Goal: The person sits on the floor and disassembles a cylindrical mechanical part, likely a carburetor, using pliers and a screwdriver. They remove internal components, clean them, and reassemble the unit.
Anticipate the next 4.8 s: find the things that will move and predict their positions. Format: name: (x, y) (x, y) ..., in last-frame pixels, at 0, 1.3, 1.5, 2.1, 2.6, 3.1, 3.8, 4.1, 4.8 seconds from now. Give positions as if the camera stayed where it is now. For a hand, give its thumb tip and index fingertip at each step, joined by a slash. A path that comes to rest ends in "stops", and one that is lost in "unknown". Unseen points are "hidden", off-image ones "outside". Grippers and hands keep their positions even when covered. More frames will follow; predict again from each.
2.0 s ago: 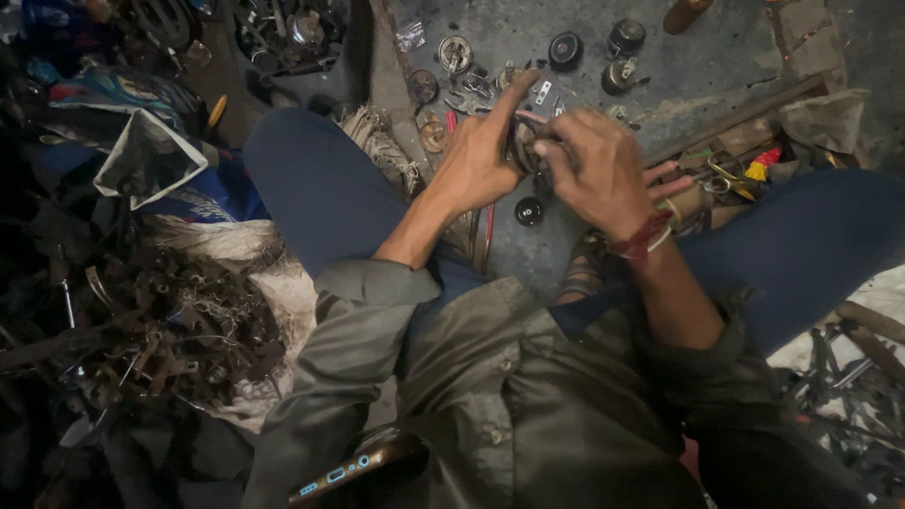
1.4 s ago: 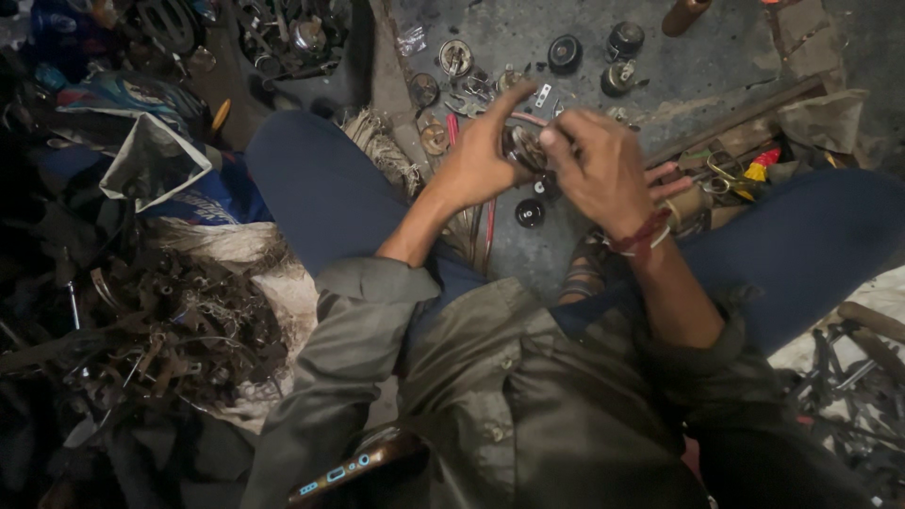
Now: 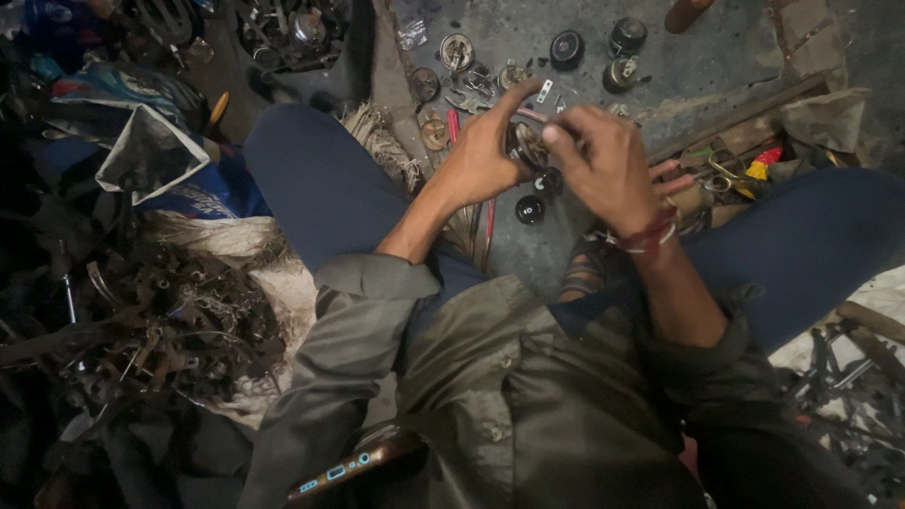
round metal bell mechanism: (527, 144) (526, 145) (528, 146) (526, 147) (484, 92) (457, 47) (454, 18) stops
left hand: (533, 173)/(538, 80) (530, 172)/(534, 83) (532, 173)/(532, 87) (539, 165)/(540, 75) (496, 112)/(461, 34) (483, 78)/(438, 11) (483, 43)/outside (492, 40)/outside (483, 41)/outside
right hand: (547, 130)/(549, 124) (547, 142)/(547, 129) (554, 143)/(544, 130) (551, 140)/(549, 126) (642, 70)/(657, 61) (533, 120)/(528, 113) (608, 84)/(611, 76) (616, 109)/(625, 99) (528, 139)/(531, 128)

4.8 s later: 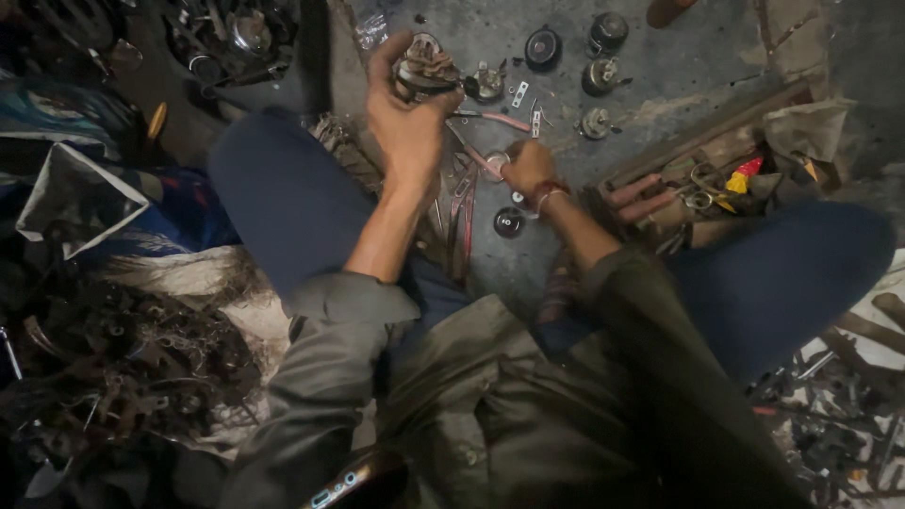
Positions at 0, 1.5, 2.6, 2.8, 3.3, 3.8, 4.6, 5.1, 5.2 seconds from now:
round metal bell mechanism: (427, 72) (475, 112) (504, 182) (503, 183) (503, 189) (502, 186) (500, 191) (503, 183) (504, 181)
shiny silver bell cap: (495, 165) (437, 235) stops
left hand: (458, 98)/(410, 37) (498, 146)/(471, 58) (510, 193)/(516, 114) (514, 193)/(514, 117) (511, 197)/(514, 115) (501, 195)/(511, 113) (492, 196)/(511, 108) (485, 198)/(507, 105) (484, 197)/(506, 103)
right hand: (504, 163)/(507, 151) (540, 102)/(538, 92) (526, 179)/(521, 164) (523, 177)/(526, 168) (523, 189)/(512, 169) (523, 188)/(517, 173) (558, 184)/(532, 166) (554, 187)/(537, 168) (553, 190)/(532, 169)

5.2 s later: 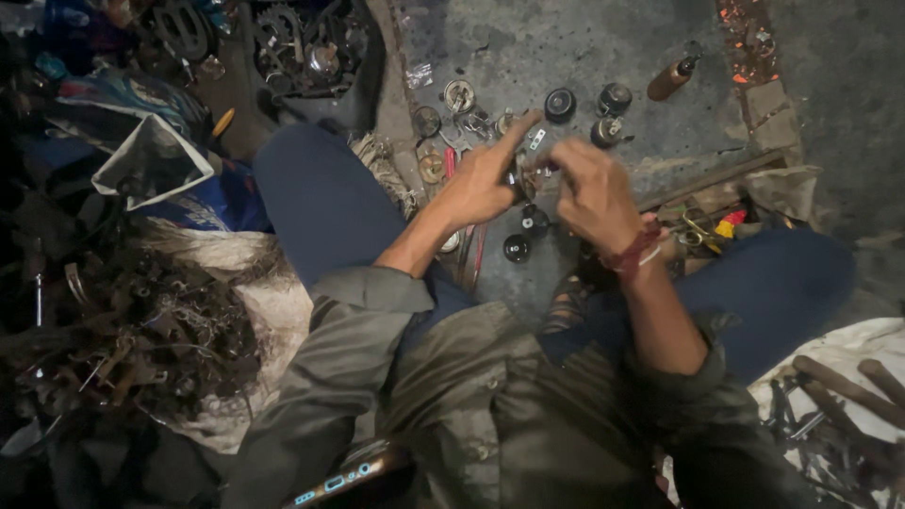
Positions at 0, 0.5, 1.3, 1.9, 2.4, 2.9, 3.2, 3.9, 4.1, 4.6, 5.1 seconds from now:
round metal bell mechanism: (525, 175) (523, 174) (527, 169) (528, 172) (529, 175) (529, 176) (528, 173) (526, 177) (528, 176) (503, 129) (496, 129)
left hand: (505, 190)/(535, 109) (501, 191)/(533, 106) (519, 190)/(531, 104) (519, 191)/(532, 105) (524, 193)/(541, 102) (514, 187)/(539, 106) (521, 187)/(535, 100) (505, 195)/(533, 98) (507, 195)/(529, 95) (503, 143)/(478, 59) (502, 147)/(474, 60)
right hand: (567, 188)/(551, 165) (572, 182)/(551, 162) (547, 171)/(544, 159) (549, 169)/(542, 161) (548, 159)/(555, 162) (544, 165)/(552, 165) (549, 170)/(554, 160) (544, 178)/(544, 169) (544, 174)/(547, 169) (556, 164)/(557, 149) (465, 260)/(453, 237)

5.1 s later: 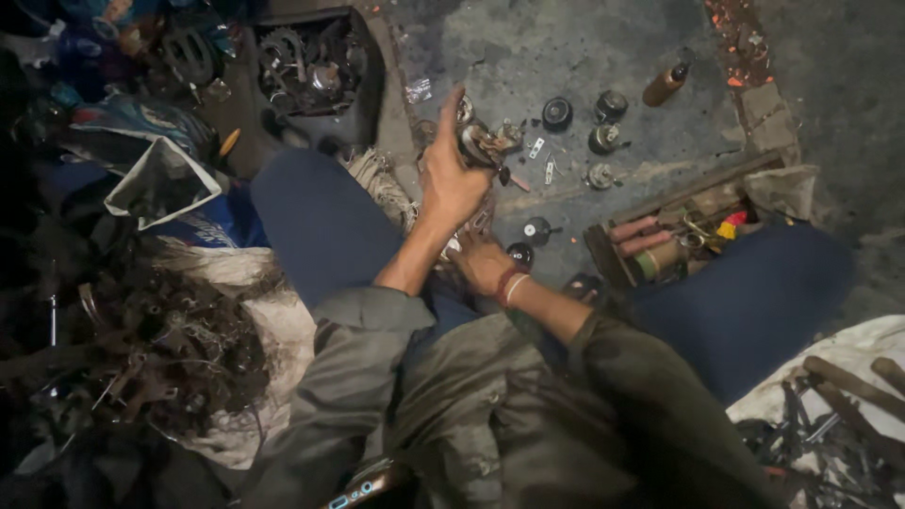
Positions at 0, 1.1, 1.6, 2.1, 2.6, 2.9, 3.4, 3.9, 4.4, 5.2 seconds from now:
round metal bell mechanism: (482, 144) (487, 141) (492, 145) (490, 143) (443, 129) (434, 124) (423, 140) (476, 154) (489, 166) (501, 184)
pliers with pink handles: (502, 173) (502, 173) (502, 173) (502, 173) (481, 171) (477, 167) (491, 161) (724, 100) (603, 160) (578, 178)
left hand: (489, 161)/(457, 79) (484, 154)/(465, 104) (501, 162)/(482, 92) (490, 165)/(476, 94) (462, 152)/(435, 94) (443, 139)/(406, 65) (443, 160)/(407, 99) (497, 182)/(495, 126) (504, 190)/(498, 142) (500, 205)/(517, 161)
right hand: (462, 272)/(448, 249) (526, 140)/(521, 133) (511, 144)/(508, 147) (508, 143)/(508, 149) (486, 205)/(486, 181) (489, 165)/(486, 152) (516, 173)/(512, 177) (692, 158)/(666, 163) (597, 248)/(570, 190) (649, 215)/(609, 168)

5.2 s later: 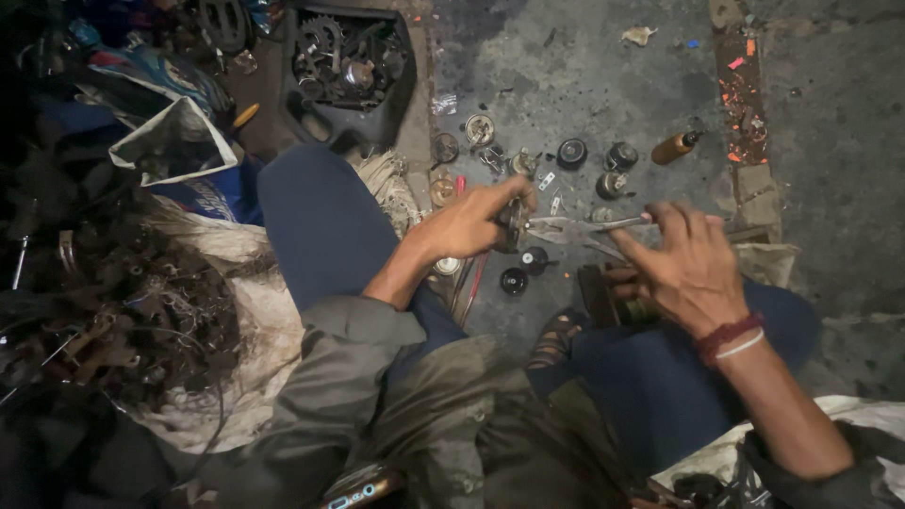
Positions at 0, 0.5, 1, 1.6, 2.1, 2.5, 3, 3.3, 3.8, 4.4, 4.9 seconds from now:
round metal bell mechanism: (512, 222) (516, 226) (515, 232) (502, 200) (491, 163) (502, 176) (510, 178) (512, 177) (513, 180) (516, 185) (528, 183)
pliers with pink handles: (583, 232) (585, 239) (579, 246) (576, 234) (504, 232) (503, 247) stops
left hand: (506, 242)/(532, 204) (499, 235)/(529, 193) (496, 231)/(530, 203) (495, 206)/(512, 156) (507, 183)/(481, 128) (528, 200)/(499, 125) (531, 198)/(507, 118) (529, 203)/(513, 123) (531, 201)/(512, 122) (537, 204)/(513, 112) (530, 211)/(529, 139)
right hand: (641, 281)/(615, 230) (629, 290)/(614, 244) (627, 288)/(618, 252) (606, 279)/(596, 247) (491, 232)/(500, 212) (524, 203)/(528, 186) (533, 200)/(540, 176) (533, 205)/(535, 183) (536, 210)/(534, 184) (512, 220)/(546, 174) (527, 218)/(551, 173)

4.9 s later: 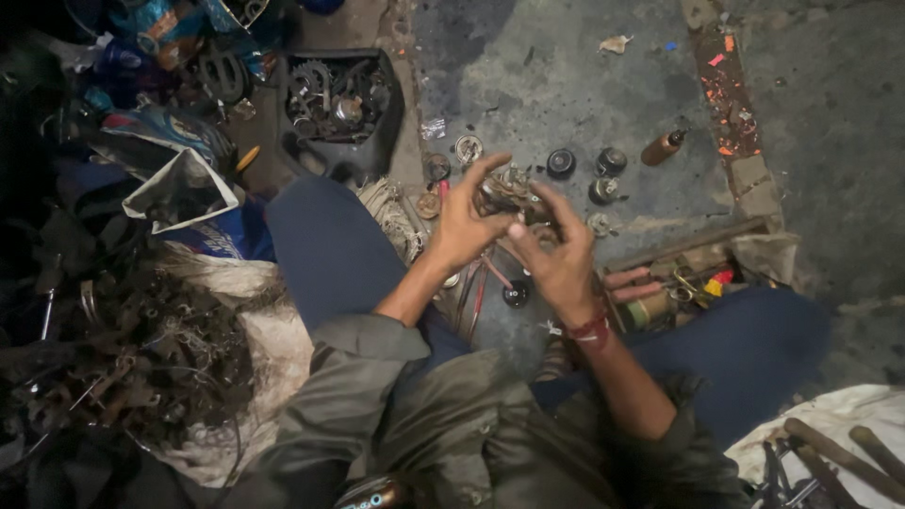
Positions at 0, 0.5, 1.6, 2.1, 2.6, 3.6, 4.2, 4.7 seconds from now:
round metal bell mechanism: (512, 194) (526, 198) (548, 270) (544, 271) (547, 307) (552, 330) (568, 305) (530, 260)
left hand: (516, 220)/(508, 152) (526, 226)/(516, 166) (525, 280)/(520, 238) (509, 269)/(518, 240) (502, 290)/(519, 276) (513, 321)/(519, 301) (544, 319)/(535, 244) (542, 299)/(525, 208)
right hand: (513, 227)/(532, 182) (543, 221)/(547, 189) (563, 281)/(579, 250) (557, 289)/(565, 256) (564, 314)/(572, 293) (569, 339)/(578, 319) (582, 308)/(607, 298) (568, 278)/(567, 242)

